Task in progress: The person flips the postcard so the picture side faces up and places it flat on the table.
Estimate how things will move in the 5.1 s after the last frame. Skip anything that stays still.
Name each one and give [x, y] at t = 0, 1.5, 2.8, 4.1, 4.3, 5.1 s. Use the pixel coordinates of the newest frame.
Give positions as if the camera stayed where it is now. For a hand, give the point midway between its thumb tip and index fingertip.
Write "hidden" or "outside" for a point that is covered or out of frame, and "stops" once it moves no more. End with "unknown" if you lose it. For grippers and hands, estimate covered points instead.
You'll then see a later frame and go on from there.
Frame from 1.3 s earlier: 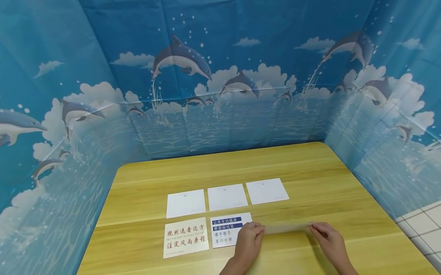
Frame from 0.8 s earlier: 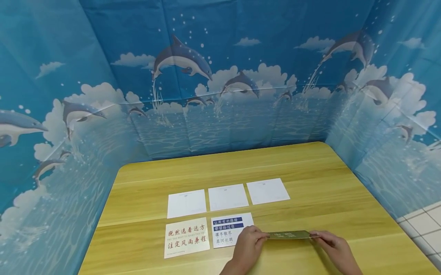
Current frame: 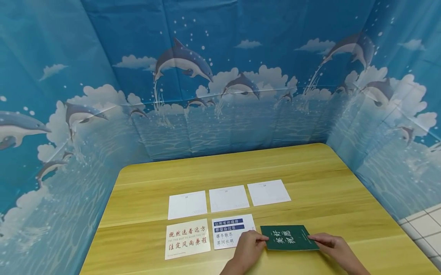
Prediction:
dark green postcard: [289, 238] [282, 226] stops
left hand: [274, 240] [272, 230] [273, 231] [271, 230] [259, 221] [182, 207]
right hand: [317, 240] [306, 228] [306, 228] [305, 224] [295, 213] [226, 202]

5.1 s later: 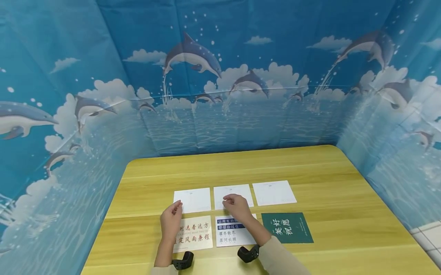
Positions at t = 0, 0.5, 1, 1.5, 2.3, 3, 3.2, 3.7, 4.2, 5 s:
white postcard with small red text: [192, 200] [192, 200] [192, 200] [192, 200] [191, 201] [189, 198] [188, 198] [187, 200] [187, 204] [189, 212]
left hand: [186, 203] [172, 204] [174, 202] [177, 200] [178, 204] [178, 199] [178, 200] [177, 202] [175, 206] [176, 213]
right hand: [230, 200] [215, 198] [214, 198] [213, 198] [214, 200] [215, 196] [213, 197] [213, 196] [213, 200] [213, 209]

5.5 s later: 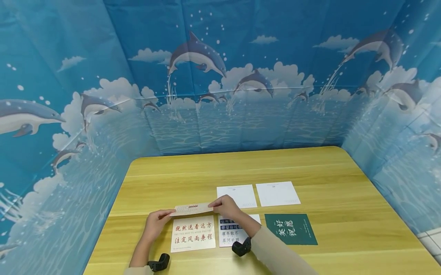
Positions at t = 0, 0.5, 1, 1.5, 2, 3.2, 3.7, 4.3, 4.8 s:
white postcard with small red text: [192, 209] [194, 204] [195, 201] stops
left hand: [180, 212] [182, 209] [183, 204] [184, 203] [184, 203] [186, 205] [183, 199] [213, 198] [223, 201]
right hand: [218, 209] [219, 204] [219, 198] [216, 200] [215, 200] [219, 204] [229, 195] [256, 195] [261, 193]

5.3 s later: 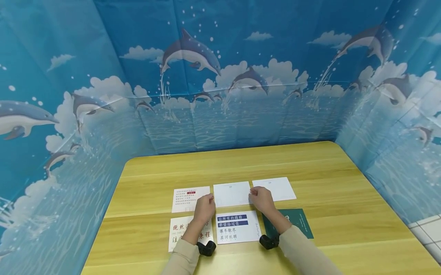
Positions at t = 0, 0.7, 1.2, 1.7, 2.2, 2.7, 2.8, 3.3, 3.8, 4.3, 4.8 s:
white postcard: [232, 193] [231, 194] [231, 194] [231, 194] [232, 193] [232, 192] [232, 192] [233, 194] [233, 196] [233, 200] [235, 204]
right hand: [257, 193] [257, 193] [257, 192] [258, 193] [258, 191] [258, 188] [258, 188] [258, 188] [260, 191] [260, 196] [261, 202]

